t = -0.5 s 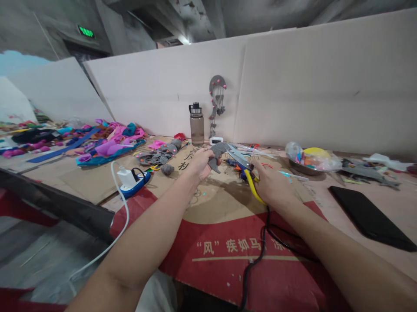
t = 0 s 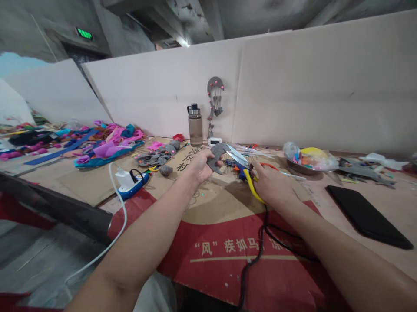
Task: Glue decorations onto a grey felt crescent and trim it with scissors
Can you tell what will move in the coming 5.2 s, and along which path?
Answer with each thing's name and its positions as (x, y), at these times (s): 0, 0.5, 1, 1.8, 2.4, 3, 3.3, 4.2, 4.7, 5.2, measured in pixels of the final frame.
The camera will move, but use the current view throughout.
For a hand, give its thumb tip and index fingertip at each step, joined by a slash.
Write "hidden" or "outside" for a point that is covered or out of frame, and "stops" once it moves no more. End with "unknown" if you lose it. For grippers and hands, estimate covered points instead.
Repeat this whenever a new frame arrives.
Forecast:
grey felt crescent: (216, 153) (217, 152) (217, 151) (201, 141) (220, 148) (241, 154) (240, 155) (245, 156) (243, 158) (230, 191)
scissors with yellow and red handles: (249, 170) (248, 172) (249, 167) (241, 179) (237, 195) stops
left hand: (214, 158)/(217, 148) (215, 158)/(217, 149) (214, 159)/(215, 150) (199, 147)/(196, 140) (216, 154)/(214, 148) (234, 163)/(232, 156) (235, 161)/(232, 155) (234, 148)/(235, 158) (239, 164)/(236, 168) (234, 161)/(233, 164)
right hand: (255, 174)/(252, 165) (256, 176)/(251, 168) (254, 174)/(249, 162) (242, 183)/(241, 177) (240, 172)/(236, 176) (251, 158)/(251, 171) (251, 157)/(247, 167) (256, 155)/(256, 164) (242, 165)/(244, 165) (238, 177)/(241, 184)

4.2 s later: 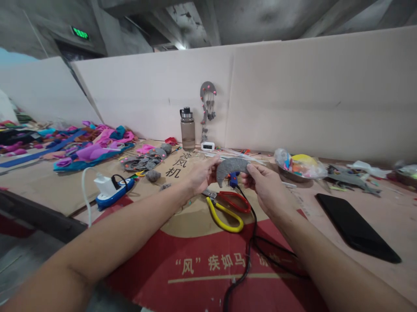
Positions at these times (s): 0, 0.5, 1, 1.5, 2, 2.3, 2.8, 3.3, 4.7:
grey felt crescent: (229, 166) (227, 167) (212, 203) stops
left hand: (223, 155)/(223, 165) (227, 172)/(224, 176) (222, 168)/(222, 171) (231, 180)/(234, 178) (231, 185)/(233, 186) (231, 177)/(230, 181) (227, 184)/(231, 187) (224, 171)/(224, 172) (231, 185)/(234, 183)
right hand: (244, 163)/(246, 172) (230, 173)/(233, 173) (227, 185)/(230, 192) (236, 178)/(232, 181) (241, 178)/(240, 181) (234, 176)/(231, 178) (236, 185)/(233, 188) (229, 177)/(230, 182) (236, 182)/(235, 185)

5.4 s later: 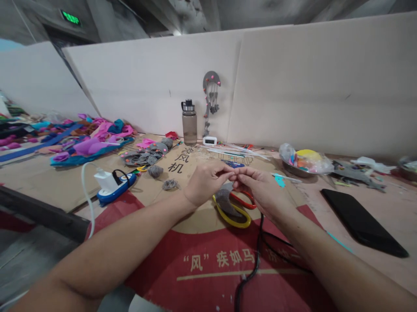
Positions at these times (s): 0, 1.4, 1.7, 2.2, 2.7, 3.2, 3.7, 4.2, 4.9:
grey felt crescent: (223, 198) (223, 198) (223, 198) (223, 198) (223, 198) (223, 198) (223, 198) (227, 188) (234, 173)
left hand: (233, 174)/(235, 174) (242, 171)/(241, 174) (237, 174)/(235, 178) (237, 166)/(233, 175) (238, 169)/(240, 173) (240, 169)/(238, 175) (235, 175)/(229, 179) (238, 193)/(230, 179) (243, 182)/(239, 176)
right hand: (233, 175)/(233, 175) (236, 169)/(235, 173) (233, 173)/(235, 173) (236, 170)/(237, 171) (237, 168)/(240, 175) (239, 171)/(238, 175) (252, 164)/(250, 175) (242, 174)/(240, 175) (250, 157)/(253, 168)

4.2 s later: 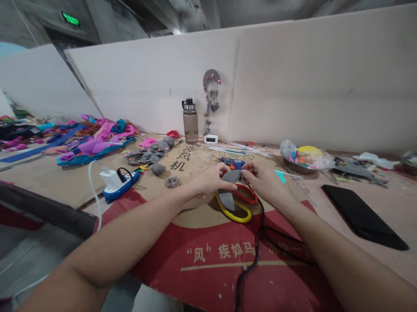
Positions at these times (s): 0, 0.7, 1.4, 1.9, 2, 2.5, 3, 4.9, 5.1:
grey felt crescent: (227, 183) (232, 168) (230, 167) (230, 167) (230, 167) (230, 166) (231, 171) (194, 135) (202, 138)
scissors with yellow and red handles: (235, 201) (235, 201) (235, 201) (235, 201) (235, 201) (235, 201) (235, 201) hidden (236, 168)
left hand: (239, 189)/(231, 176) (243, 178)/(239, 172) (241, 176)/(237, 173) (235, 177)/(234, 177) (235, 178)/(234, 177) (235, 176)/(233, 176) (236, 178)/(235, 179) (197, 141)/(197, 139) (207, 144)/(206, 143)
right hand: (243, 171)/(241, 172) (250, 154)/(253, 164) (244, 169)/(243, 170) (245, 167)/(244, 169) (243, 168)/(243, 170) (246, 167)/(246, 170) (242, 173)/(243, 175) unknown

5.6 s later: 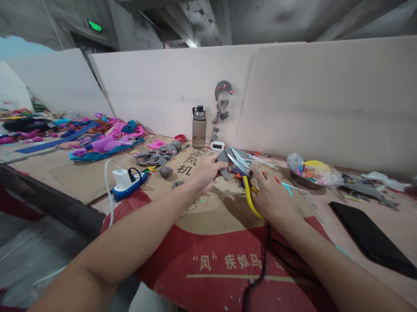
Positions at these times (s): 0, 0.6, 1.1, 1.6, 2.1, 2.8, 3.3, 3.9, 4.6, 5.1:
grey felt crescent: (223, 157) (221, 152) (221, 152) (222, 156) (222, 152) (221, 153) (218, 149) (221, 149) (221, 149) (237, 162)
scissors with yellow and red handles: (248, 178) (245, 178) (246, 179) (245, 180) (244, 178) (244, 180) (245, 178) (245, 179) (247, 180) (281, 167)
left hand: (229, 165)/(229, 162) (226, 162)/(225, 159) (226, 163)/(225, 159) (226, 164)/(226, 159) (220, 162)/(220, 157) (222, 163)/(222, 155) (217, 160)/(216, 154) (216, 158)/(215, 153) (215, 158)/(214, 146) (230, 168)/(234, 159)
right hand: (252, 185)/(251, 172) (250, 185)/(249, 173) (251, 185)/(250, 173) (251, 186)/(248, 176) (251, 188)/(247, 174) (249, 186)/(247, 178) (252, 187)/(246, 175) (251, 186)/(246, 175) (254, 185)/(246, 177) (260, 169)/(270, 162)

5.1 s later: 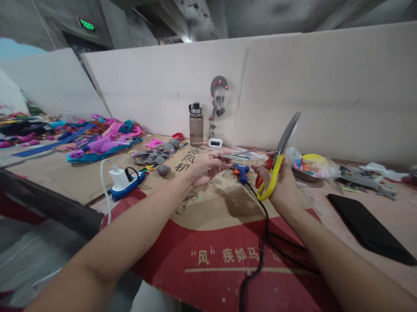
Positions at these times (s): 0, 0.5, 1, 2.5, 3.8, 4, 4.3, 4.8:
grey felt crescent: (233, 158) (222, 162) (221, 168) (222, 170) (223, 171) stops
scissors with yellow and red handles: (276, 160) (271, 161) (249, 171) (251, 169) (247, 174) (252, 170) (247, 173) (245, 174)
left hand: (227, 164)/(231, 155) (225, 154)/(220, 161) (225, 157)/(227, 158) (225, 162)/(226, 150) (225, 162)/(226, 151) (224, 162)/(226, 152) (225, 163)/(225, 154) (226, 164)/(226, 156)
right hand: (257, 164)/(266, 156) (254, 169)/(258, 157) (256, 181)/(251, 166) (254, 176)/(251, 165) (252, 178)/(250, 168) (254, 177)/(250, 165) (252, 181)/(248, 165) (249, 181)/(247, 170)

